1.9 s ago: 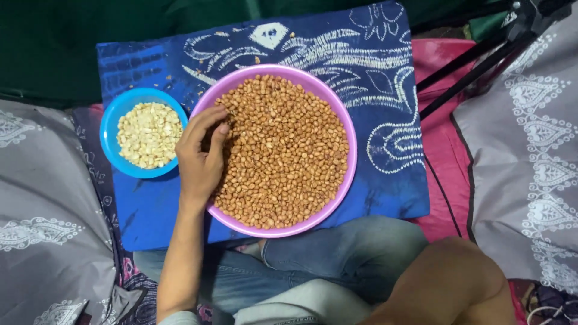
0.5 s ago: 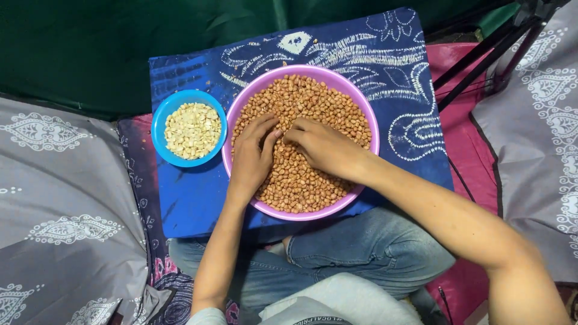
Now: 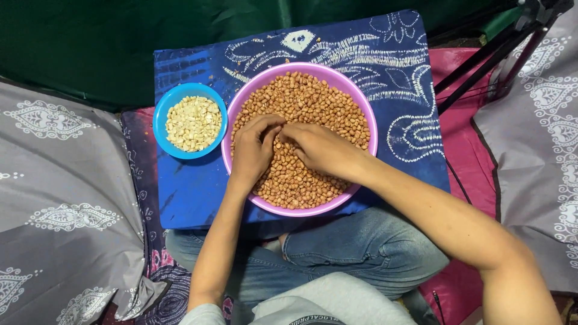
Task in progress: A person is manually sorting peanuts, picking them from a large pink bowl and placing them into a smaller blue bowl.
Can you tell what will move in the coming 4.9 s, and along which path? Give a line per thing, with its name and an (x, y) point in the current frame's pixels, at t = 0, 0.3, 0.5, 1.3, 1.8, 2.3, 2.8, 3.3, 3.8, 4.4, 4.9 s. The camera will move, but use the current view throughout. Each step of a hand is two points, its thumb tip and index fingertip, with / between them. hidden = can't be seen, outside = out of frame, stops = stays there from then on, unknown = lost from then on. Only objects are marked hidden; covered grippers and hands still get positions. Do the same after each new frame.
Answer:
left hand: (280, 127)/(285, 122) (279, 129)/(283, 121) (272, 126)/(283, 121) (288, 147)/(287, 127) (275, 141)/(283, 124) (258, 128)/(263, 102) (259, 103)/(270, 91) (281, 87)/(293, 84) (282, 147)/(289, 140) (281, 138)/(287, 126) (297, 128)/(301, 123)
right hand: (302, 149)/(283, 132) (300, 141)/(289, 127) (301, 150)/(285, 136) (312, 155)/(298, 144) (309, 144)/(299, 137) (298, 152)/(281, 140) (311, 124)/(300, 122) (321, 98)/(301, 82) (320, 147)/(300, 138) (329, 128)/(315, 121) (316, 144)/(304, 117)

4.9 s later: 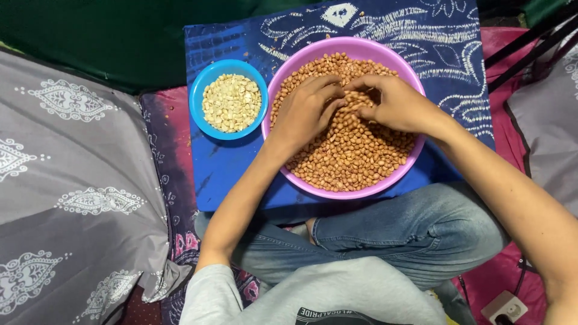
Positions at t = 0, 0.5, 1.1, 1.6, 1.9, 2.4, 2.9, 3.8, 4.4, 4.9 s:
left hand: (338, 102)/(342, 96) (317, 109)/(331, 103) (343, 108)/(350, 101) (346, 111)/(350, 101) (345, 112)/(348, 100) (346, 113)/(348, 105) (345, 116)/(347, 107) (342, 109)/(343, 107) (342, 106)/(341, 105) (331, 115)/(334, 115)
right hand: (361, 117)/(348, 89) (386, 105)/(353, 86) (366, 118)/(353, 91) (360, 111)/(353, 91) (360, 116)/(348, 87) (357, 108)/(344, 88) (361, 126)/(350, 101) (360, 109)/(352, 103) (359, 122)/(348, 101) (362, 115)/(349, 102)

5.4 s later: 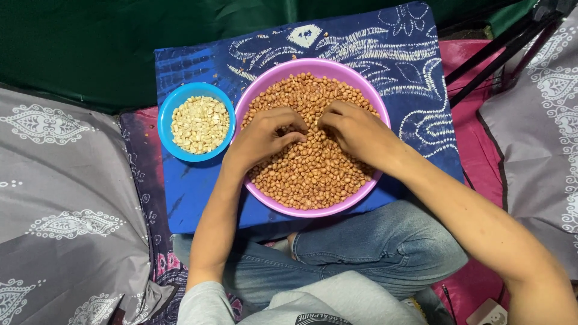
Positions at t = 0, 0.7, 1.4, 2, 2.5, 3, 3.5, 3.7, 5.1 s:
left hand: (302, 139)/(306, 132) (301, 115)/(300, 96) (298, 104)/(292, 87) (296, 139)/(298, 132) (295, 143)/(297, 132) (300, 143)/(311, 125) (325, 143)/(329, 125) (323, 138)/(322, 128) (304, 130)/(325, 124)
right hand: (335, 129)/(322, 124) (324, 120)/(318, 112) (303, 92)/(293, 83) (313, 128)/(300, 116) (320, 134)/(311, 129) (347, 130)/(317, 107) (355, 135)/(335, 111) (348, 139)/(335, 116) (346, 125)/(327, 113)

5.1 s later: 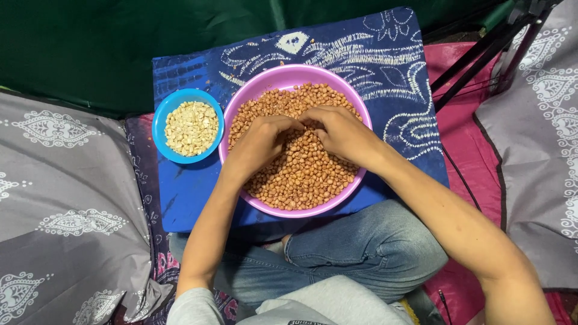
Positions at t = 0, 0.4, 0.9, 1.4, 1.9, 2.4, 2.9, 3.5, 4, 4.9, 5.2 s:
brown peanut: hidden hidden (297, 124) (290, 118) (291, 120) (288, 116) (284, 117) (287, 122) (284, 119) hidden hidden
left hand: (280, 138)/(300, 132) (293, 134)/(301, 125) (300, 128)/(292, 111) (288, 113)/(288, 108) (290, 125)/(281, 107) (287, 121)/(277, 108) (287, 121)/(276, 104) (287, 122)/(287, 116) (288, 121)/(287, 115) (279, 140)/(282, 131) (282, 138)/(282, 132)
right hand: (320, 133)/(302, 122) (316, 136)/(302, 120) (304, 129)/(294, 111) (292, 123)/(296, 99) (294, 119)/(295, 101) (290, 121)/(287, 102) (291, 120)/(284, 115) (292, 122)/(289, 123) (292, 124)/(281, 117) (315, 134)/(294, 126) (312, 132)/(291, 124)

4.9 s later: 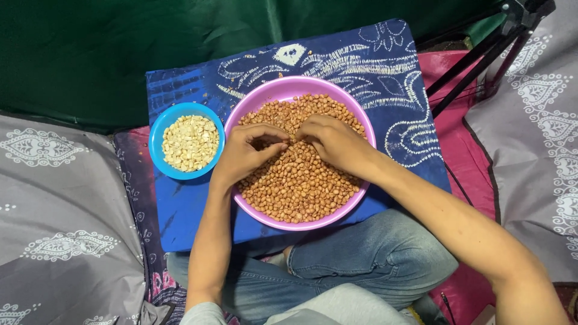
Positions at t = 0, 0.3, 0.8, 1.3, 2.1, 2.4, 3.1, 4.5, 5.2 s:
left hand: (284, 148)/(287, 139) (287, 146)/(287, 140) (282, 139)/(283, 135) (277, 128)/(285, 129) (283, 135)/(290, 140) (284, 135)/(289, 140) (286, 142)/(288, 140) (285, 137)/(290, 137) (287, 136)/(291, 132)
right hand: (318, 141)/(297, 134) (316, 139)/(295, 132) (315, 138)/(294, 127) (301, 136)/(295, 128) (303, 130)/(291, 123) (302, 132)/(294, 123) (304, 135)/(296, 138) (300, 134)/(296, 129) (300, 132)/(294, 130)

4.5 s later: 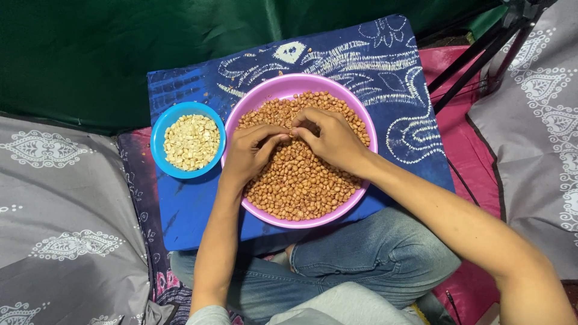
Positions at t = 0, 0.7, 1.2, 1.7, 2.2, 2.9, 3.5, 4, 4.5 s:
left hand: (284, 135)/(288, 136) (285, 134)/(289, 131) (283, 143)/(288, 140) (285, 142)/(289, 141) (281, 144)/(287, 141) (283, 143)/(289, 139) (278, 122)/(271, 109) (293, 138)/(285, 112) (290, 157)/(293, 129)
right hand: (299, 132)/(294, 127) (298, 131)/(293, 129) (305, 145)/(294, 134) (307, 142)/(293, 131) (313, 148)/(298, 139) (320, 142)/(304, 135) (354, 145)/(336, 112) (328, 155)/(308, 122) (320, 146)/(304, 139)

